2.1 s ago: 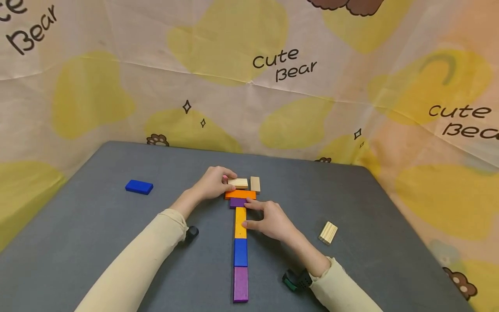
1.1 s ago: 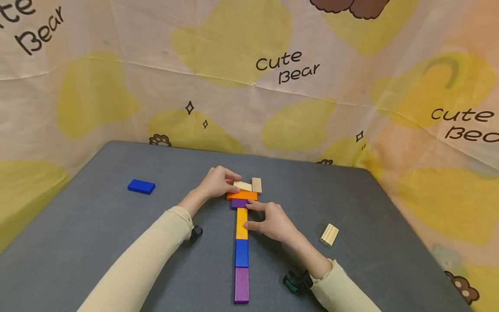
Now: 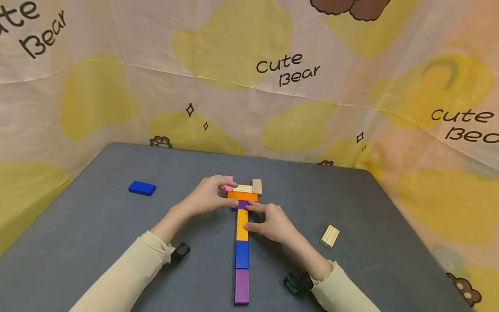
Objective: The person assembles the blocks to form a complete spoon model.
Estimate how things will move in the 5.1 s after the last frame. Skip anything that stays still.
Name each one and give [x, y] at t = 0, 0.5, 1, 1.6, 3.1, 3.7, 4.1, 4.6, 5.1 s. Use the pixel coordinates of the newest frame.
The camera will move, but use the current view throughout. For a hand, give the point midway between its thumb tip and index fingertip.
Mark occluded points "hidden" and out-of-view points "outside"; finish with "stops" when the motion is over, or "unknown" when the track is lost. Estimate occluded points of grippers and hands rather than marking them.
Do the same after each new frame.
light wooden block: [330, 236] [330, 236] [330, 236] [330, 236] [329, 237] [308, 225] [287, 201] [264, 178] [247, 178]
left hand: [236, 196] [241, 217] stops
right hand: [241, 216] [241, 217] [241, 217] [251, 209] [328, 234] [311, 225] [289, 204] [266, 181] [249, 179]

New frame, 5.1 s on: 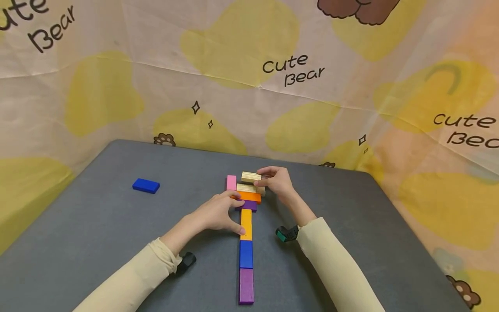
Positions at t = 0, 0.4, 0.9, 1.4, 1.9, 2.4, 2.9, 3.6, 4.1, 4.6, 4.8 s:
right hand: [253, 178] [247, 176] [246, 180] [246, 180] [246, 187] [246, 206] [244, 209] stops

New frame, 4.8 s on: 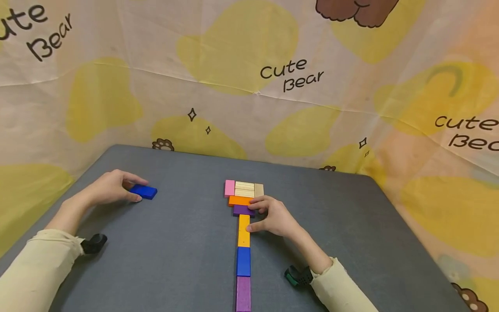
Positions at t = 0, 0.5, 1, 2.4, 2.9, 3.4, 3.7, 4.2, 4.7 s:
blue block: [143, 192] [149, 190] [182, 183] [239, 177] [242, 179] [242, 179] [245, 180] stops
left hand: [143, 192] [146, 191] [179, 183] [235, 176] stops

